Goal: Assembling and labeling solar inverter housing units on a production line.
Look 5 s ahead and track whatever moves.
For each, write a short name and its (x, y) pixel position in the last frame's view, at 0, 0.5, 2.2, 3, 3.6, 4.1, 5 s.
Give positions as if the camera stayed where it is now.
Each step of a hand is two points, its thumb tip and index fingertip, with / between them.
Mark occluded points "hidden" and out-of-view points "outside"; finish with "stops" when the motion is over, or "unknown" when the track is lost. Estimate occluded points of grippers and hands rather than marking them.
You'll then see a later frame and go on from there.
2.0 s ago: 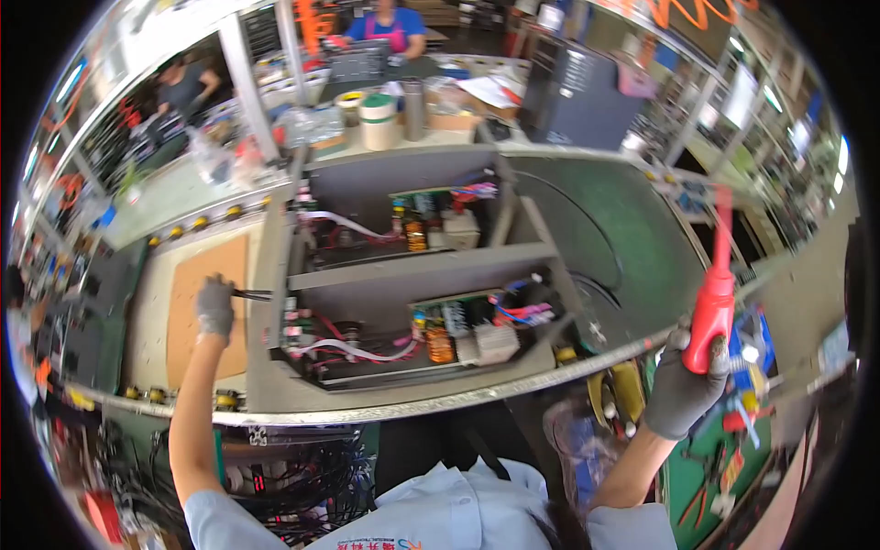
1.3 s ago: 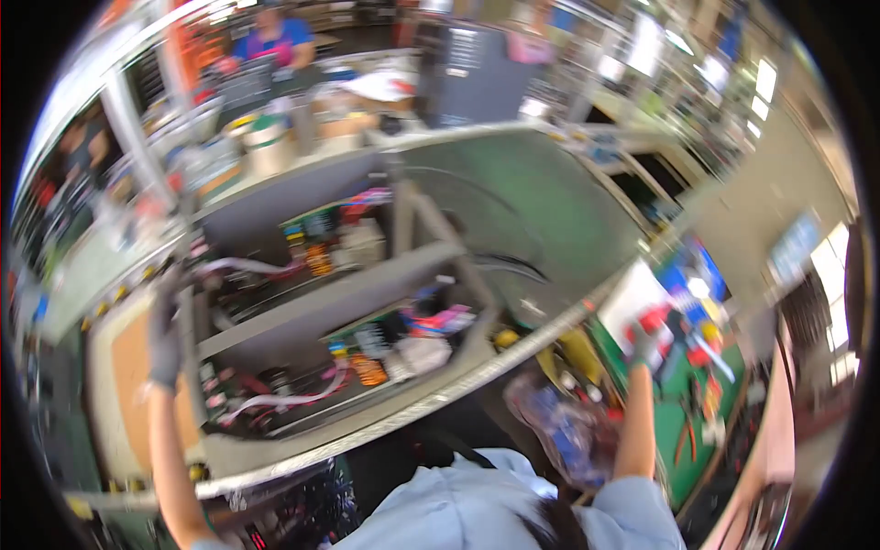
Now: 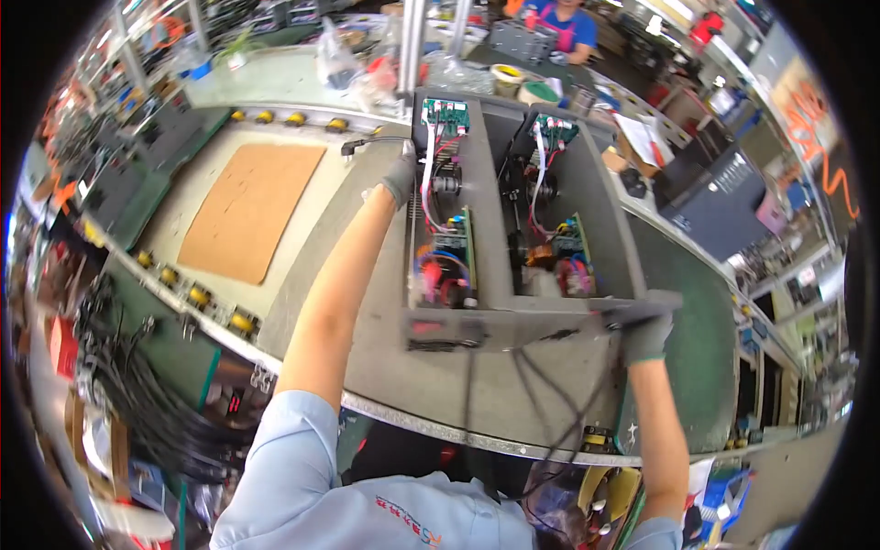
gray inverter housing with power cord: (448, 227) (522, 250) (590, 276) stops
gray inverter housing with power cord: (564, 227) (623, 290) (673, 394) stops
small strip of printed stickers: hidden hidden hidden (353, 384) (459, 379) (458, 388) (460, 395)
small cardboard box of white labels: hidden hidden (97, 443) (97, 443) (97, 443) (95, 408) (327, 250)
long white backing paper strip: hidden hidden (129, 505) (129, 505) (129, 505) (162, 498) (275, 364)
left hand: (403, 143)/(425, 155) (489, 149)/(503, 169) (87, 415)/(83, 420) (303, 387)/(305, 366) (93, 439)/(79, 438) (89, 445)/(92, 447) (286, 244)/(276, 254)
right hand: (661, 295)/(647, 286) (652, 393)/(658, 390) (712, 324)/(702, 310) (601, 483)/(625, 462) (455, 361)/(448, 346) (451, 372)/(450, 361) (458, 392)/(459, 380)

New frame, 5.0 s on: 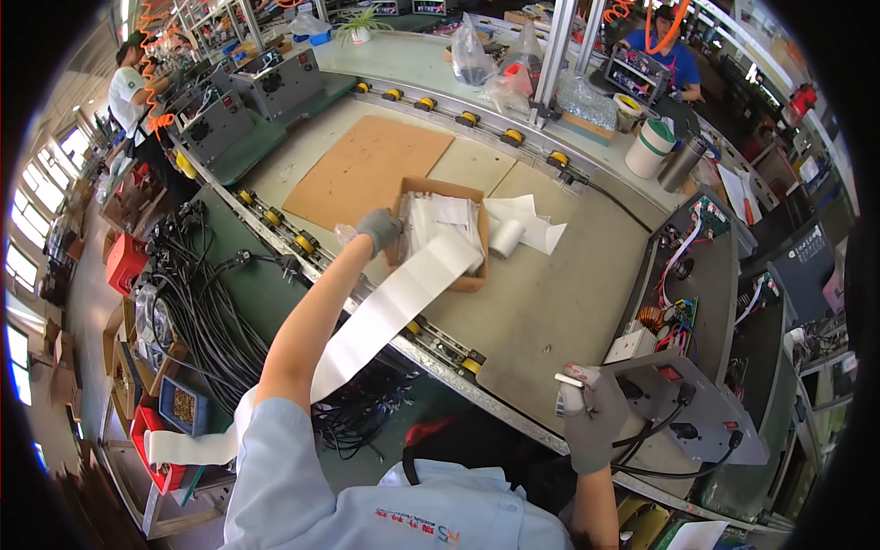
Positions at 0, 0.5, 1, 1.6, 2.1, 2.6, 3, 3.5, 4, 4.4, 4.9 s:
small strip of printed stickers: (568, 386) (551, 386) (559, 404) (561, 393) (593, 444) (662, 504) (691, 500) (699, 483) (655, 414) (641, 392) (649, 388)
small cardboard box of white labels: (443, 234) (459, 243) stops
long white backing paper strip: (369, 327) (406, 359) (396, 337) (263, 349) (298, 440) hidden hidden hidden hidden hidden hidden
left hand: (406, 218)/(392, 224) (423, 323)/(410, 286) (450, 273)/(459, 258) (104, 280)/(93, 271) (165, 276)/(148, 263) (667, 499)/(686, 470) (689, 498)/(696, 483) (704, 478)/(708, 462) (668, 401)/(664, 390) (670, 313)/(671, 310) (680, 322)/(670, 351)
right hand: (566, 384)/(571, 372) (546, 383)/(553, 373) (556, 401)/(561, 393) (554, 390)/(558, 382) (618, 434)/(609, 420) (679, 500)/(689, 483) (700, 500)/(698, 490) (711, 479)/(704, 467) (673, 406)/(668, 395) (667, 385)/(659, 377) (675, 377)/(663, 372)

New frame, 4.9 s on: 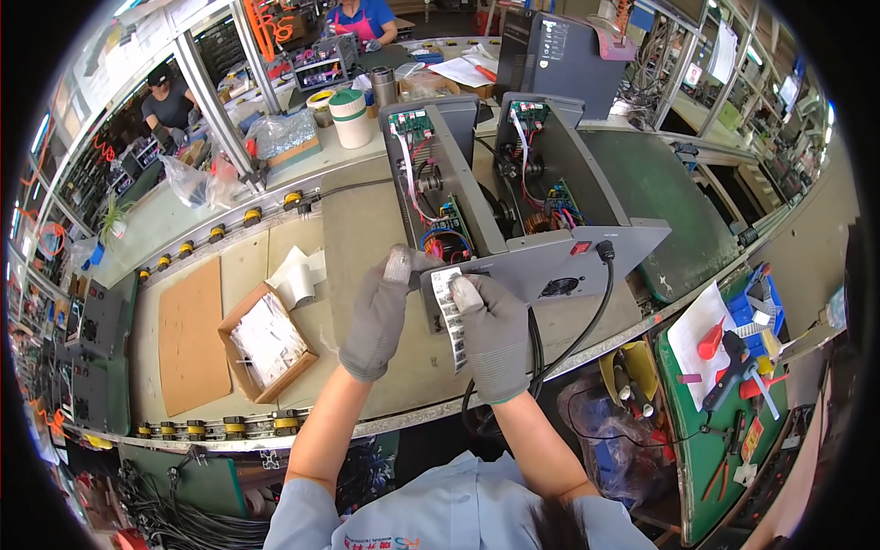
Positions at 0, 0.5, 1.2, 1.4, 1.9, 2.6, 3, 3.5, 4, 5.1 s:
gray inverter housing with power cord: (561, 203) (561, 203) (561, 203) (561, 203) (561, 203) (549, 205) (565, 200) (549, 206) (541, 205) (537, 202)
small strip of printed stickers: (448, 313) (446, 312) (446, 318) (485, 335) (603, 304) (635, 305) (601, 286) (566, 290) (562, 288) (562, 284)
left hand: (399, 249)/(436, 268) (399, 249)/(433, 267) (436, 268)/(434, 270) (438, 277)/(425, 269) (591, 289)/(587, 277) (548, 251)/(543, 238) (572, 258)/(581, 241) (551, 267)/(568, 248) (554, 268)/(570, 249) (561, 264)/(567, 249)
right hand: (459, 283)/(452, 288) (458, 281)/(454, 285) (456, 280)/(454, 283) (496, 308)/(492, 306) (621, 277)/(611, 266) (647, 285)/(636, 278) (610, 265)/(599, 265) (574, 265)/(565, 266) stops

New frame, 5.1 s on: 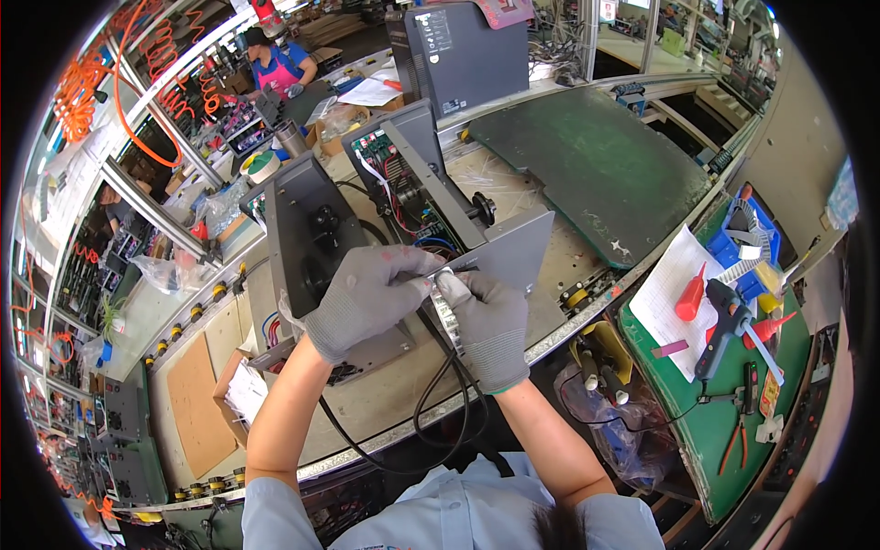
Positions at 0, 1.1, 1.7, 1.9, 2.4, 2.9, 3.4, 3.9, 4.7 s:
gray inverter housing with power cord: (433, 213) (408, 212) (440, 215) stops
roll of silver labels on white backing: (261, 339) (261, 339) (261, 339) (258, 332) (185, 309) (210, 436) (303, 431) (555, 418) (687, 338)
small strip of printed stickers: (445, 302) (474, 376) hidden hidden hidden hidden hidden hidden hidden
left hand: (424, 288)/(436, 266) (436, 278)/(415, 254) (252, 390)/(241, 390) (264, 348)/(254, 331) (178, 327)/(179, 322) (184, 440)/(185, 430) (262, 400)/(276, 377) (505, 324)/(517, 300) (597, 346)/(628, 338)
right hand: (444, 277)/(447, 284) (484, 353)/(476, 347) (335, 355)/(333, 334) (316, 332)/(343, 301) (338, 382)/(338, 360) (273, 471)/(251, 417) (314, 449)/(284, 333) (587, 365)/(577, 343) (695, 367)/(725, 352)

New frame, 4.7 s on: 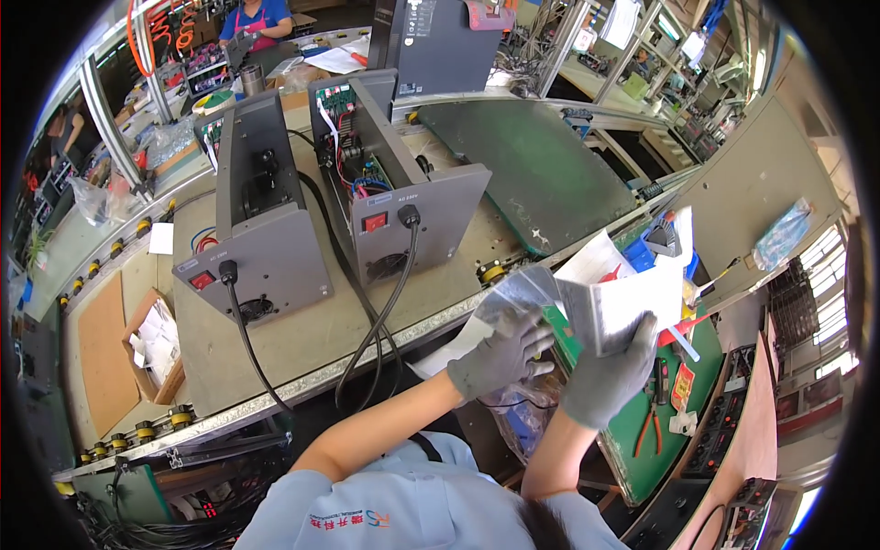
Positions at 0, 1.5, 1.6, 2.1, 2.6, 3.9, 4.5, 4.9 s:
roll of silver labels on white backing: (605, 305) (487, 327) (481, 338) (471, 339) (459, 345) (461, 251) stops
left hand: (516, 312)/(544, 314) (457, 395)/(454, 368) (459, 389)/(458, 365) (463, 372)/(469, 355) (456, 354)/(456, 334) (445, 311)/(430, 269) (428, 217)/(427, 169) (429, 217)/(420, 174)
right hand: (613, 330)/(642, 318) (508, 320)/(505, 308) (503, 326)/(500, 314) (523, 331)/(526, 301) (475, 335)/(471, 323) (464, 216)/(455, 217) (453, 207)/(448, 213) (453, 208)/(445, 210)

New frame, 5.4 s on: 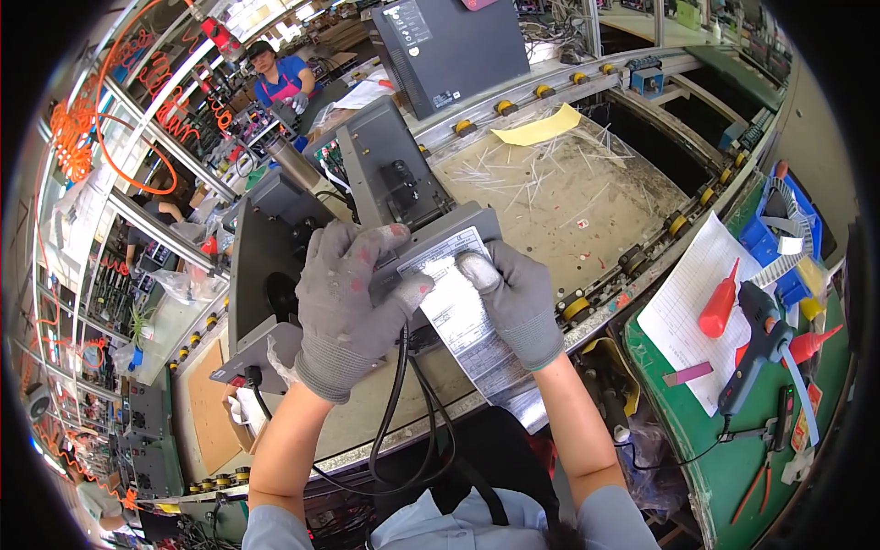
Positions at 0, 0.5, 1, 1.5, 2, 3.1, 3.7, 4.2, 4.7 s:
roll of silver labels on white backing: (470, 319) (470, 318) (468, 319) (469, 321) (469, 323) (475, 485) (497, 481) (416, 474) (267, 411)
left hand: (423, 288)/(396, 239) (419, 287)/(388, 236) (419, 289)/(390, 236) (420, 290)/(395, 239) (390, 281)/(385, 229) (481, 269)/(502, 215) (494, 489)/(494, 469) (402, 459)/(474, 412) (199, 408)/(228, 343)
right hand: (461, 262)/(465, 262) (462, 263)/(467, 263) (461, 264)/(465, 262) (461, 261)/(463, 261) (463, 259)/(465, 262) (517, 395)/(495, 398) (543, 401)/(508, 409) (459, 549)/(435, 453) (305, 473)/(307, 450)

